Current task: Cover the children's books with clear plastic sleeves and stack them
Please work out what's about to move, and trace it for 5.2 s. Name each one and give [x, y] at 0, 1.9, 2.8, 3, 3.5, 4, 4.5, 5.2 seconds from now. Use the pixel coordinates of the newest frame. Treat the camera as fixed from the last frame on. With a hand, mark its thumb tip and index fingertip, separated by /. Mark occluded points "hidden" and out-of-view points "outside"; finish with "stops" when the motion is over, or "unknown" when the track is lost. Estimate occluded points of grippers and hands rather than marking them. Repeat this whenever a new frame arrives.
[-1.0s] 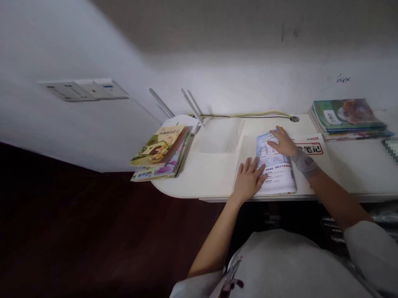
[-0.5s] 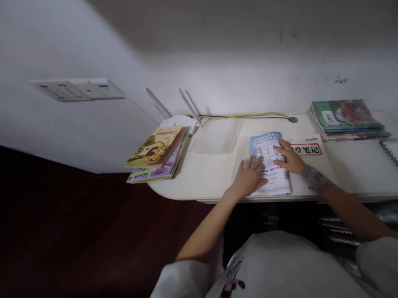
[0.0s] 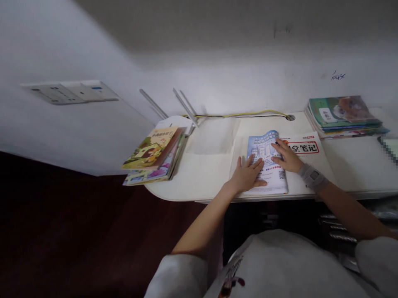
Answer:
orange Chinese workbook: [284, 163] [296, 181] [283, 172] stops
clear plastic book sleeve: [282, 163] [299, 173] [284, 170] [285, 165] [284, 163] [284, 164] stops
left hand: [267, 183]/[265, 162] [298, 147]/[283, 131] [260, 155]/[253, 159] [256, 157]/[247, 161] [257, 137]/[252, 135] [259, 144]/[256, 145] [257, 145]/[256, 141] [256, 145]/[255, 141]

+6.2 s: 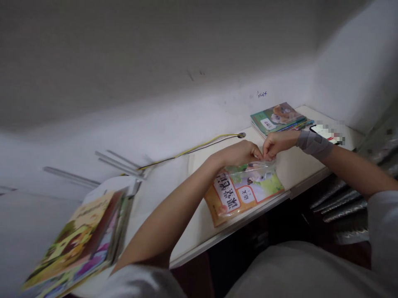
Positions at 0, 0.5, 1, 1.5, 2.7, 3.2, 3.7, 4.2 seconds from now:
orange Chinese workbook: [243, 190] [246, 189] [245, 185] [248, 187] [246, 179] [246, 178] [244, 184] [248, 183]
clear plastic book sleeve: [243, 187] [247, 186] [245, 183] [248, 185] [246, 178] [246, 178] [244, 184] [248, 183]
left hand: [258, 161]/[260, 158] [254, 158]/[257, 161] [226, 135]/[228, 132] [215, 193]/[210, 188] [210, 170]/[209, 170] [240, 170]/[229, 168] [236, 175]/[229, 167] [219, 179]/[214, 172]
right hand: [268, 161]/[267, 162] [270, 171]/[275, 176] [276, 167]/[274, 161] [267, 168]/[267, 164] [257, 149]/[255, 148] [256, 149]/[255, 148] [231, 174]/[231, 167] [250, 166]/[249, 155]

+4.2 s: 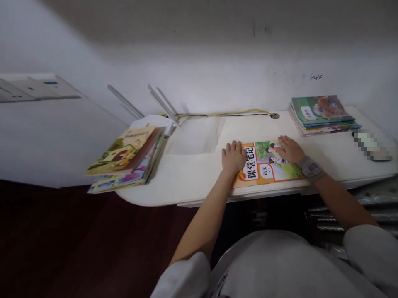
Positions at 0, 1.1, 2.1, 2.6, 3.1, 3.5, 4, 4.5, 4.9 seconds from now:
orange Chinese workbook: [267, 164] [266, 161] [266, 162] [265, 163] [265, 163] [265, 162] [266, 163] [267, 179] [271, 191]
clear plastic book sleeve: [267, 164] [266, 161] [266, 162] [265, 163] [265, 163] [265, 162] [266, 163] [267, 179] [271, 191]
left hand: [244, 149]/[240, 142] [238, 143]/[237, 143] [261, 137]/[259, 142] [256, 141]/[250, 144] [239, 141]/[236, 144] [241, 139]/[236, 144] [235, 146]/[236, 153] [237, 182]/[235, 185] [246, 204]/[241, 198]
right hand: [276, 149]/[277, 139] [279, 141]/[276, 136] [279, 135]/[281, 139] [266, 140]/[270, 140] [283, 135]/[282, 135] [274, 152]/[274, 142] [273, 151]/[274, 141] [273, 160]/[272, 150] [275, 168]/[272, 157]

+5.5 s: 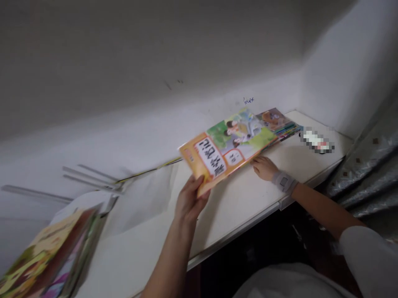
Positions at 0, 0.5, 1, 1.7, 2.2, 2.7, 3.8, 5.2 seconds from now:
orange Chinese workbook: [228, 149] [263, 124] [265, 123] stops
clear plastic book sleeve: [228, 149] [263, 124] [265, 123] stops
clear plastic book sleeve: hidden hidden hidden [143, 201] [143, 201] [146, 201] [197, 177] [219, 194]
left hand: [207, 179]/[205, 170] [251, 134]/[250, 130] [248, 135]/[245, 132] [231, 141]/[229, 135] [125, 222]/[106, 228] [130, 223]/[123, 226] [186, 198]/[191, 196] [148, 209]/[143, 196]

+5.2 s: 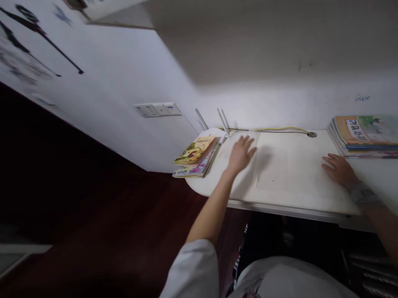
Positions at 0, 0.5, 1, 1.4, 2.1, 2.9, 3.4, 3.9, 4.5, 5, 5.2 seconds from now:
yellow picture book: [195, 151] [197, 152] [236, 158] [273, 164] [271, 166] [281, 163] [281, 164] [280, 167] [281, 170] stops
left hand: [254, 150]/[253, 141] [217, 156]/[203, 153] unknown
right hand: [324, 165]/[321, 159] [318, 172]/[314, 164] [317, 171]/[315, 163] [316, 171]/[314, 163] [283, 183]/[282, 170] [317, 184]/[316, 171] [320, 183]/[316, 169] [318, 178]/[318, 165] [318, 178]/[318, 167] [312, 172]/[312, 162] [310, 170]/[311, 161]

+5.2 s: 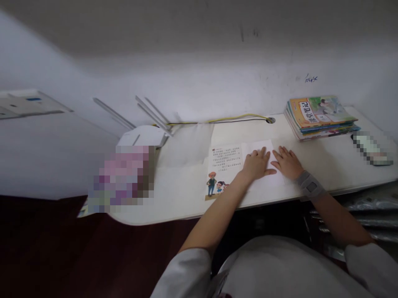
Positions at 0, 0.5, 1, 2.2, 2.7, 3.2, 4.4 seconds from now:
yellow picture book: [241, 170] [241, 170] [242, 167] [246, 167] [247, 166] [250, 166] [259, 165]
left hand: [278, 171]/[270, 152] [277, 170]/[272, 150] [278, 159]/[274, 145] [272, 167]/[265, 148] [274, 169]/[268, 151] [234, 162]/[225, 149] [232, 164]/[227, 153]
right hand: [272, 162]/[272, 151] [274, 160]/[276, 150] [275, 159]/[276, 148] [271, 168]/[275, 150] [274, 166]/[273, 154] [271, 167]/[269, 158] [275, 170]/[272, 160]

